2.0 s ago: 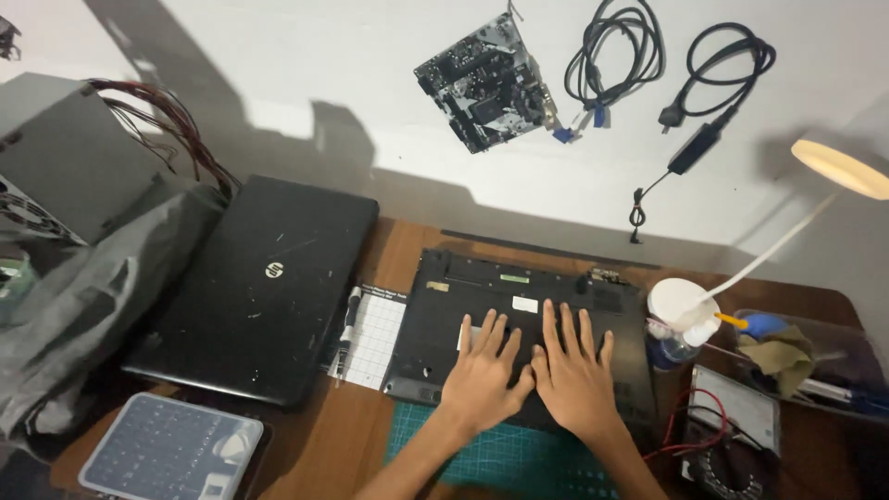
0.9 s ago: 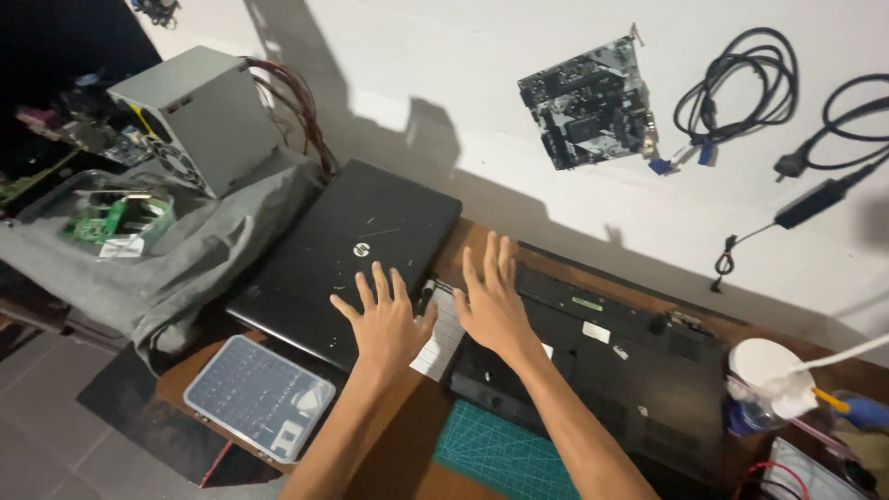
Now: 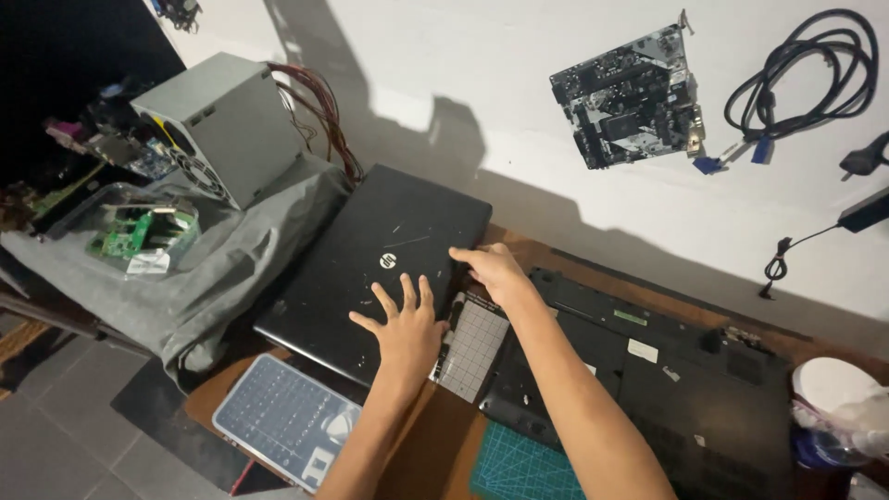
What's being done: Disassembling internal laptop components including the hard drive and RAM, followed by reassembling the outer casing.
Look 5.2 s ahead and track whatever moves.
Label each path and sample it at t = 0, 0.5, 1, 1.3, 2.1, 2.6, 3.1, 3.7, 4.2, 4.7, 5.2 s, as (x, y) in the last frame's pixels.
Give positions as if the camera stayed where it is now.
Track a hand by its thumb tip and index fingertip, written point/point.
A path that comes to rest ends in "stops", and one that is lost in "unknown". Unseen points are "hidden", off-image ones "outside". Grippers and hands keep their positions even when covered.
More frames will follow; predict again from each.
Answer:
black HP laptop: (378, 272) (376, 271) (382, 280) (382, 280) (434, 284) (467, 290) (548, 302) (618, 344) (619, 362) (691, 391) (682, 391)
left hand: (442, 331)/(423, 280) (442, 335)/(422, 282) (420, 330)/(410, 276) (416, 319)/(411, 276) (444, 338)/(464, 273) (469, 341)/(495, 283) (543, 356)/(575, 307) (599, 388)/(646, 355) (601, 409)/(646, 383) (679, 423)/(714, 407) (604, 421)/(653, 391)
right hand: (435, 248)/(466, 249) (441, 244)/(474, 250) (438, 243)/(466, 255) (434, 239)/(473, 247) (489, 245)/(512, 246) (528, 258)/(540, 257) (602, 288)/(616, 287) (684, 338)/(702, 336) (685, 371)/(709, 367) (769, 410)/(777, 413) (750, 417)/(747, 425)

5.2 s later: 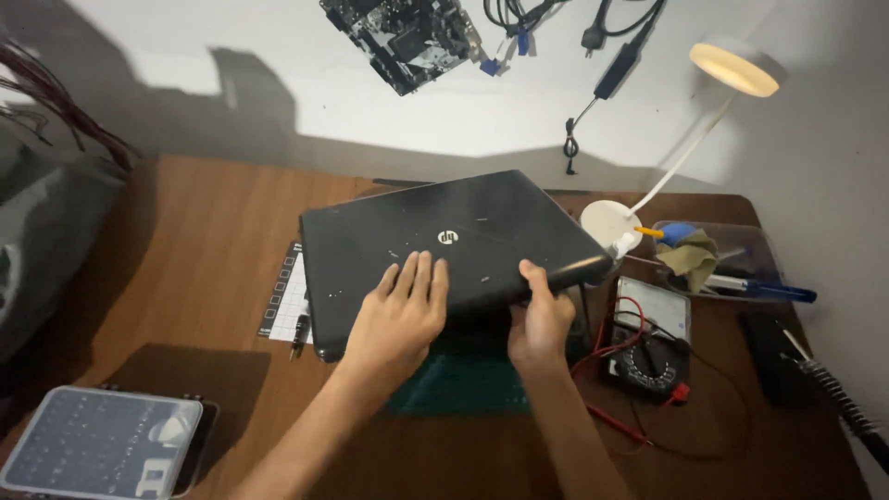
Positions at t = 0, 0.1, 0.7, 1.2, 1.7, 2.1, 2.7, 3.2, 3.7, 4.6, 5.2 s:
black HP laptop: (447, 254) (442, 254) (426, 255) (421, 237) (428, 221) (437, 221) (437, 232) (432, 232) (437, 252) (438, 279) (425, 280)
long black laptop battery: hidden hidden hidden hidden hidden hidden (450, 314) (449, 310) (454, 321) (454, 350) (431, 345)
left hand: (420, 309)/(441, 266) (418, 302)/(434, 268) (395, 306)/(411, 274) (381, 278)/(397, 250) (345, 213)/(379, 177) (400, 166)/(401, 121) (408, 136)/(415, 123) (423, 123)/(403, 146) (414, 156)/(407, 162) (441, 191)/(414, 204) (380, 182)/(375, 196)
right hand: (520, 259)/(528, 268) (511, 270)/(518, 279) (550, 307)/(566, 250) (547, 264)/(551, 238) (578, 256)/(609, 208) (604, 168)/(611, 147) (562, 150)/(565, 150) (527, 170)/(557, 148) (529, 177)/(544, 165) (531, 217)/(557, 210) (455, 287)/(472, 242)

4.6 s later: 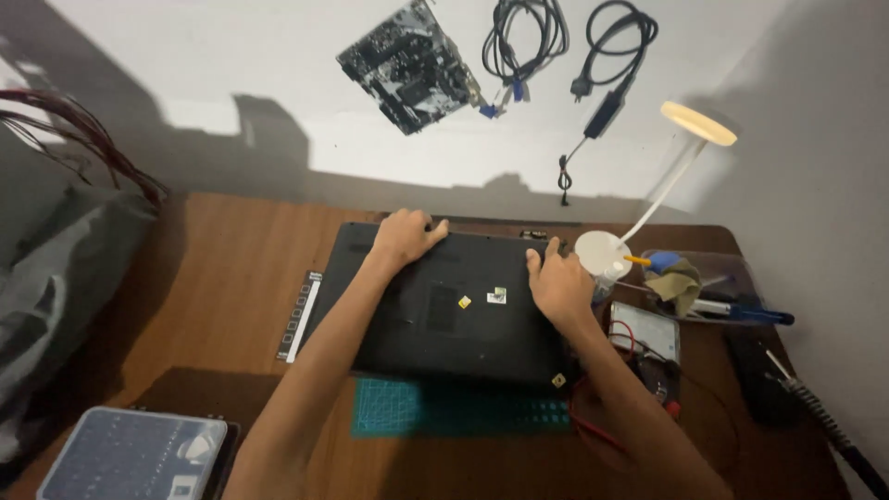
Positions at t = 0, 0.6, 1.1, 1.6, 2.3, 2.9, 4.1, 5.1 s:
black HP laptop: (447, 304) (436, 305) (437, 302) (438, 303) (438, 298) (421, 290) (412, 300) (414, 293)
long black laptop battery: (461, 371) (441, 365) (452, 363) (457, 366) (454, 357) (447, 343) (454, 340) (477, 298)
left hand: (451, 224)/(426, 234) (396, 215)/(391, 227) (380, 216)/(379, 235) (376, 254)/(345, 230) (364, 230)/(339, 220) (351, 215)/(330, 235) (374, 245)/(350, 248) (387, 257)/(356, 282)
right hand: (533, 249)/(557, 242) (465, 312)/(480, 271) (482, 303)/(480, 269) (484, 303)/(479, 270) (488, 310)/(505, 267) (506, 274)/(545, 273) (512, 269)/(561, 279) (482, 242)/(514, 249)

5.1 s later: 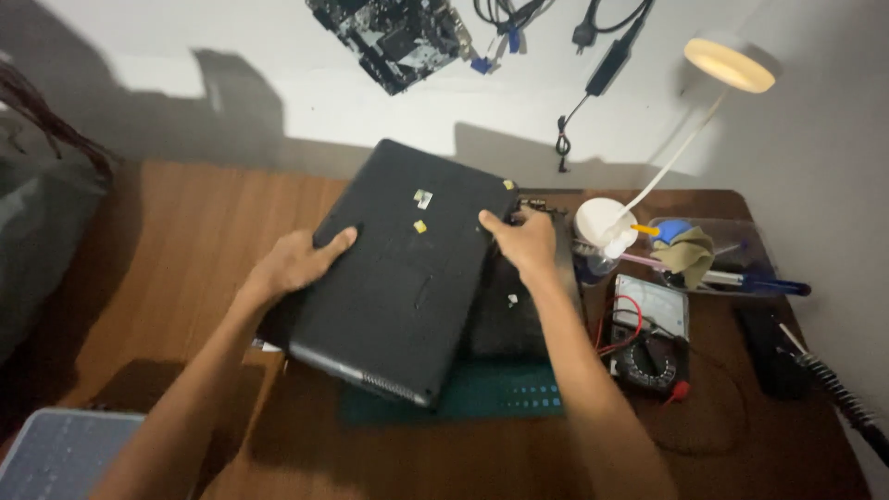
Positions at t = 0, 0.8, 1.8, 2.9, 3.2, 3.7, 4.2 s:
black HP laptop: (400, 271) (423, 269) (451, 276) (460, 262) (455, 261) (450, 268) (444, 268)
long black laptop battery: (469, 275) (493, 226) (490, 191) (456, 176) (445, 175) (432, 195) (428, 201)
left hand: (367, 232)/(334, 260) (364, 270)/(332, 293) (423, 314)/(407, 342) (338, 212)/(302, 220) (354, 241)/(318, 264) (346, 287)/(303, 297) (351, 231)/(335, 272)
right hand: (474, 212)/(509, 219) (479, 253)/(517, 263) (489, 213)/(523, 221) (458, 196)/(496, 188) (458, 193)/(493, 188) (445, 196)/(468, 195) (437, 194)/(467, 198)

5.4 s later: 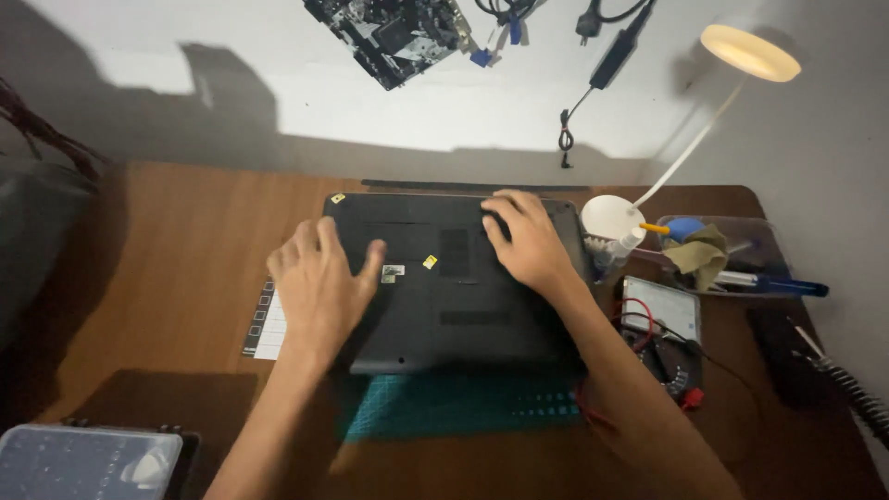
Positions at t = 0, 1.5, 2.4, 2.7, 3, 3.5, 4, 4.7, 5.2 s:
left hand: (377, 247)/(326, 222) (449, 246)/(419, 207) (471, 264)/(473, 217) (511, 291)/(518, 234) (513, 296)/(516, 237) (499, 248)/(508, 195) (424, 221)/(423, 195) (505, 283)/(509, 235) (513, 276)/(504, 236)
right hand: (488, 220)/(484, 207) (513, 232)/(491, 236) (535, 216)/(523, 220) (563, 208)/(547, 217) (558, 209)/(543, 217) (547, 206)/(537, 221) (519, 226)/(521, 219) (554, 213)/(537, 218) (551, 211)/(532, 219)

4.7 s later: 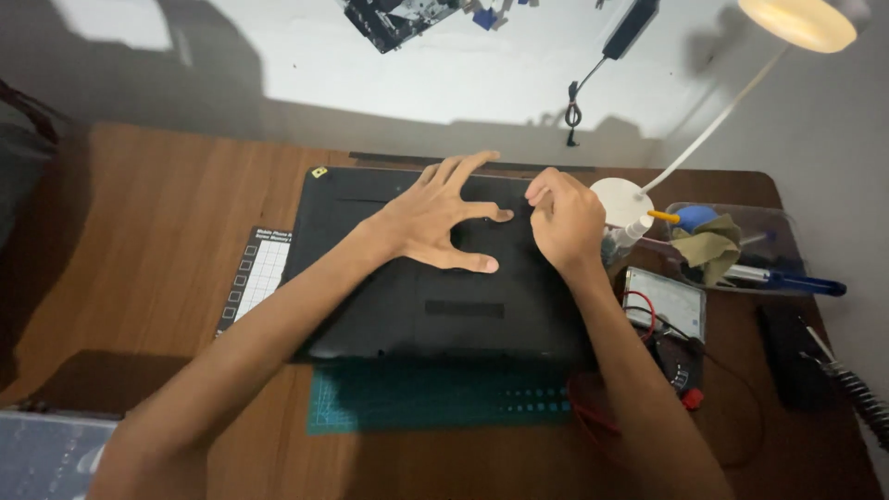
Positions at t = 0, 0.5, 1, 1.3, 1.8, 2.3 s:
long black laptop battery: (417, 185) (417, 185) (399, 183) (401, 182) (405, 170) (368, 159)
left hand: (496, 273)/(502, 220) (504, 265)/(496, 220) (500, 257)/(486, 219) (503, 254)/(483, 222) (500, 255)/(480, 222) (480, 242)/(453, 227)
right hand: (553, 196)/(533, 201) (549, 194)/(528, 202) (490, 197)/(490, 180) (478, 199)/(500, 192) (488, 194)/(507, 189) (482, 173)/(460, 169)

